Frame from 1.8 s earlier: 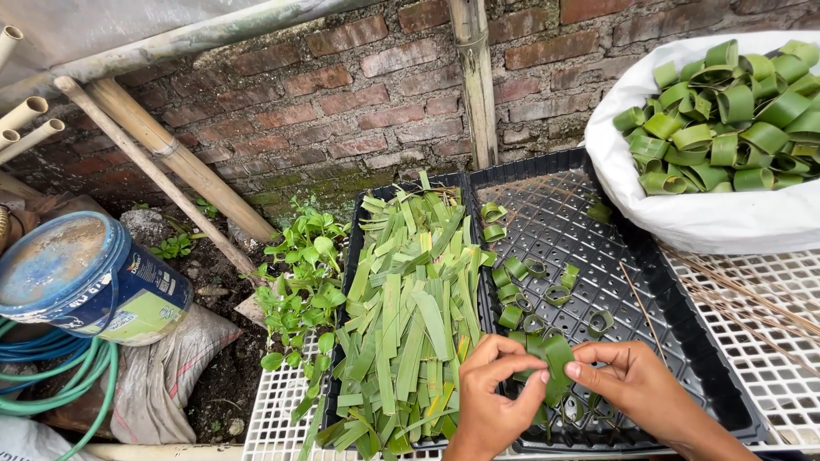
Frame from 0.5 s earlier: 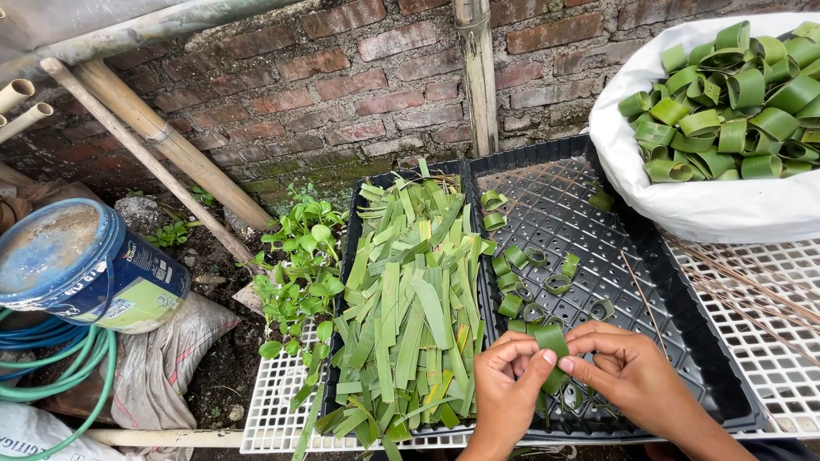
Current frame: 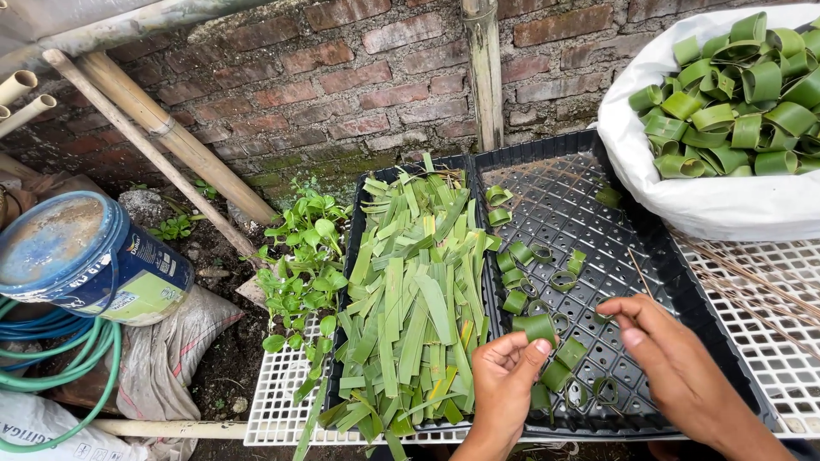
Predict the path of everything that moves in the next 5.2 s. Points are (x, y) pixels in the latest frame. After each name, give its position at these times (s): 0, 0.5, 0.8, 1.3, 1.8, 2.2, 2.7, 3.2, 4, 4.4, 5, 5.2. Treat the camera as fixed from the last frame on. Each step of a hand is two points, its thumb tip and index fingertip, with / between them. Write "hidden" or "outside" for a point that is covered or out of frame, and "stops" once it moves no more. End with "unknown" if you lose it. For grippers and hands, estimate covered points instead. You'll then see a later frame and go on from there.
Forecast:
green leaf strip ring: (538, 329) (547, 337) (553, 343) (559, 343) (552, 338) (561, 341) (566, 351) (570, 360) (564, 346) (555, 343) (549, 336) (553, 346)
thin brown stick: hidden (709, 409) (713, 409) (708, 411) (703, 380) (701, 370) hidden hidden (709, 361) (708, 385) hidden hidden
left hand: (549, 342)/(550, 330) (558, 352)/(563, 340) (564, 354)/(563, 384) (557, 351)/(556, 368) (560, 350)/(562, 357) (566, 359)/(571, 339) (562, 362)/(569, 365) (565, 370)/(569, 370) (565, 361)/(567, 363) (564, 357)/(560, 360) (551, 350)/(554, 349) (555, 356)/(560, 350)
right hand: (628, 328)/(596, 313) (579, 368)/(572, 361) (579, 369)/(574, 364) (574, 366)/(569, 352) (575, 361)/(570, 358) (573, 364)/(574, 357) (576, 369)/(580, 372) (577, 376)/(570, 378) (582, 365)/(573, 362) (576, 358)/(576, 359) (574, 356)/(572, 355) (574, 362)/(577, 379)

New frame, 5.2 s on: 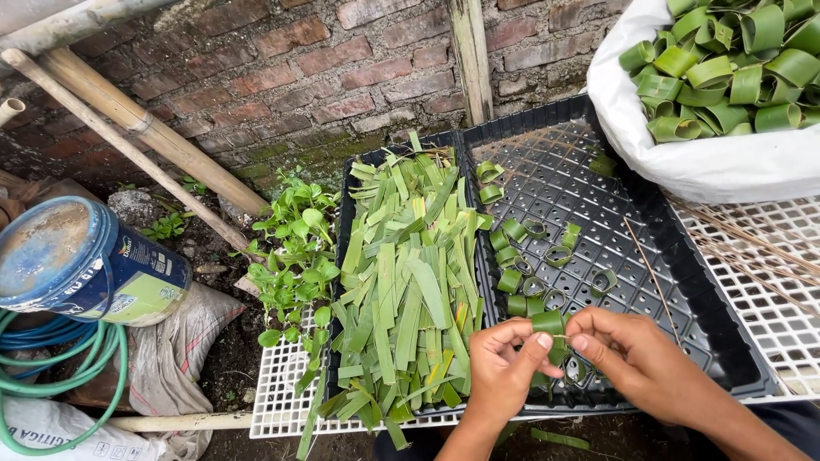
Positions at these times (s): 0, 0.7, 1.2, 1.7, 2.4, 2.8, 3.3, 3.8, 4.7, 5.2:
green leaf strip ring: (548, 325) (542, 320) (551, 328) (555, 323) (567, 285) stops
left hand: (550, 337)/(556, 329) (548, 333)/(547, 349) (558, 342)/(562, 330) (564, 339)/(567, 332) (432, 283)/(431, 298) (395, 284)/(384, 279) (438, 340)/(422, 313) (422, 328)/(430, 306) (420, 315)/(406, 337) (432, 298)/(423, 309)
right hand: (571, 341)/(575, 357) (566, 341)/(562, 346) (573, 342)/(563, 341) (578, 341)/(574, 339) (590, 313)/(567, 308) (602, 321)/(579, 312) (594, 334)/(569, 327) (601, 336)/(574, 326) (589, 344)/(568, 337) (583, 348)/(559, 341)

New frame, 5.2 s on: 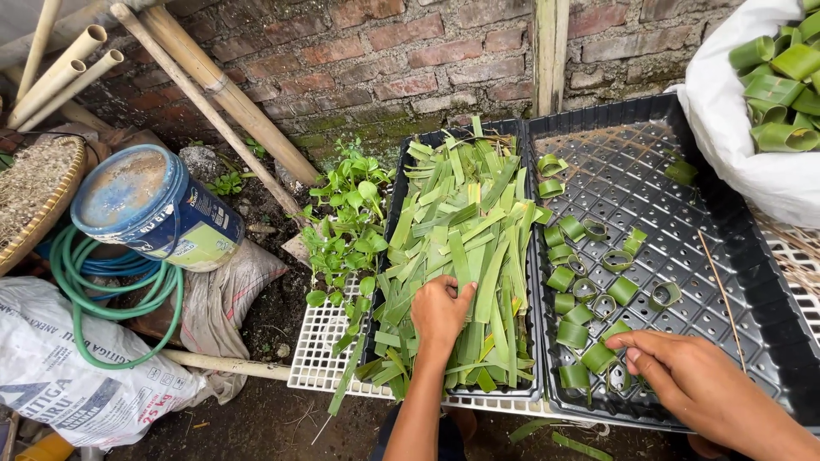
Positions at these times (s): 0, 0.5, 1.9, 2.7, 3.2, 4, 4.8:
green leaf strip ring: hidden hidden hidden (563, 326) (585, 345) (584, 344) (581, 329)
left hand: (473, 284)/(463, 293) (436, 272)/(415, 257) (451, 281)/(450, 286) (557, 323)/(555, 324) (557, 335)/(580, 329) (554, 336)/(564, 315) (579, 334)/(576, 337)
right hand: (628, 355)/(602, 345) (623, 352)/(597, 339) (620, 350)/(601, 345) (585, 370)/(564, 362) (587, 357)/(576, 371) (593, 355)/(581, 374) (589, 347)/(586, 346)

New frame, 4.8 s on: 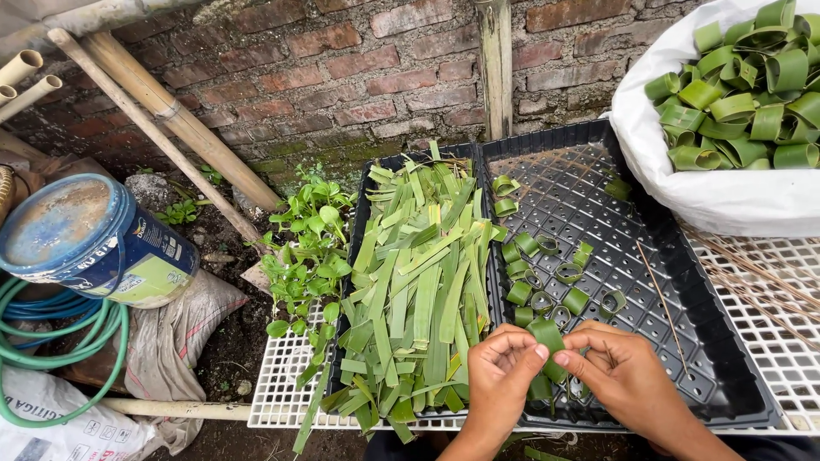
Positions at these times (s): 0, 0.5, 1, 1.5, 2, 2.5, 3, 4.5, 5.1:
green leaf strip ring: (547, 341) (556, 340) (555, 343) (548, 334) (549, 338) (546, 334) (554, 336) (556, 352) (558, 355)
left hand: (545, 346)/(543, 349) (564, 360)/(560, 343) (559, 353)/(557, 343) (553, 346)/(558, 343) (549, 351)/(551, 360) (547, 345)/(552, 350) (555, 354)/(552, 333) (557, 365)/(564, 363) (558, 366)/(563, 369)
right hand: (556, 358)/(553, 357) (565, 359)/(559, 364) (580, 359)/(568, 345) (576, 362)/(569, 353) (574, 367)/(572, 360) (563, 359)/(562, 348) (570, 358)/(572, 356) (564, 367)/(569, 372) (565, 368)/(568, 375)

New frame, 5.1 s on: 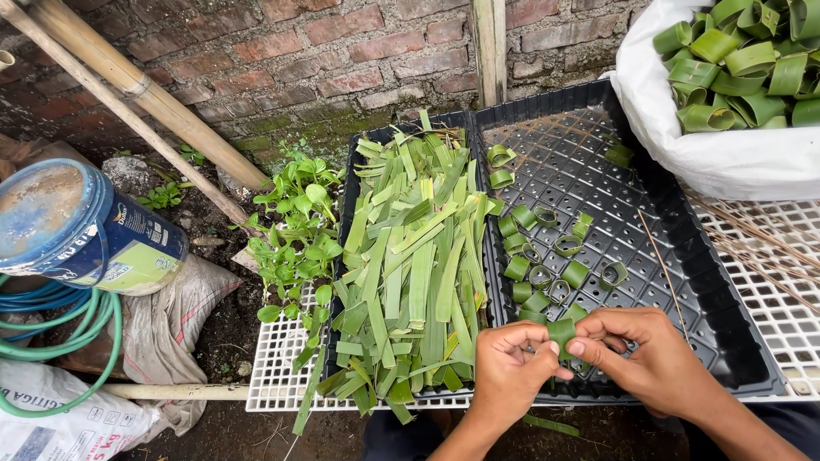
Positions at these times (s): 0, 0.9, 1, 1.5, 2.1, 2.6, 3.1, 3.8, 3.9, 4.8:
green leaf strip ring: (561, 334) (563, 331) (564, 331) (565, 328) (559, 323) (554, 318) (552, 314) (563, 327) (564, 325) (687, 337)
left hand: (561, 345)/(567, 349) (557, 337)/(564, 343) (557, 338)/(567, 340) (557, 337)/(564, 343) (561, 338)/(555, 347) (558, 334)/(563, 337) (557, 329)/(564, 323) (573, 343)/(575, 339) (572, 342)/(574, 331) (421, 273)/(407, 260)
right hand: (569, 347)/(572, 355) (583, 346)/(579, 340) (583, 347)/(579, 343) (583, 344)/(579, 338) (577, 345)/(574, 334) (575, 339)/(572, 331) (578, 334)/(575, 330) (580, 345)/(578, 351) (582, 346)/(578, 349) (606, 301)/(580, 290)

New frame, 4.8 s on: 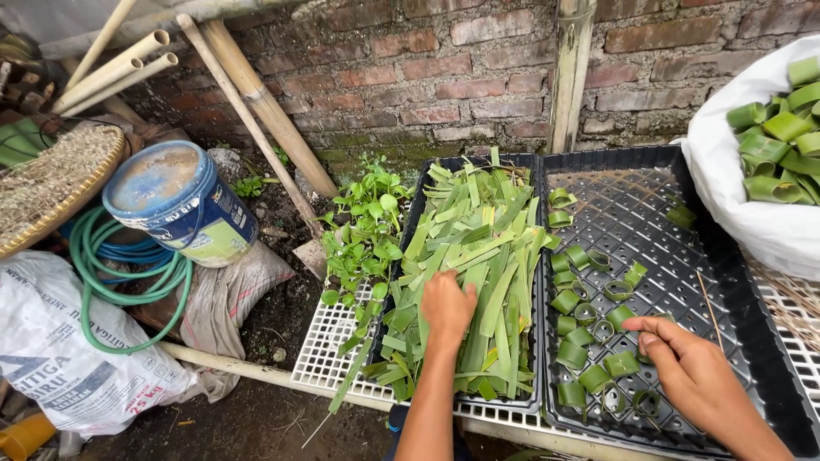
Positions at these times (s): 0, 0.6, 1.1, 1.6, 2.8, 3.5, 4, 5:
green leaf strip ring: hidden (454, 280) (555, 328) (571, 336) (589, 365) (592, 367) (600, 342) (593, 344)
thin brown stick: hidden hidden hidden hidden (661, 372) (667, 371) (676, 362) hidden
left hand: (473, 285)/(461, 272) (454, 285)/(453, 282) (552, 328)/(548, 322) (563, 331)/(569, 317) (568, 341)/(596, 352) (569, 347)/(595, 342) (600, 354)/(598, 354) (599, 355)/(596, 345)
right hand: (649, 338)/(624, 326) (622, 344)/(605, 324) (583, 374)/(566, 353) (582, 374)/(569, 361) (609, 371)/(583, 378) (597, 377)/(587, 392) (606, 360)/(593, 368) (650, 345)/(639, 353)

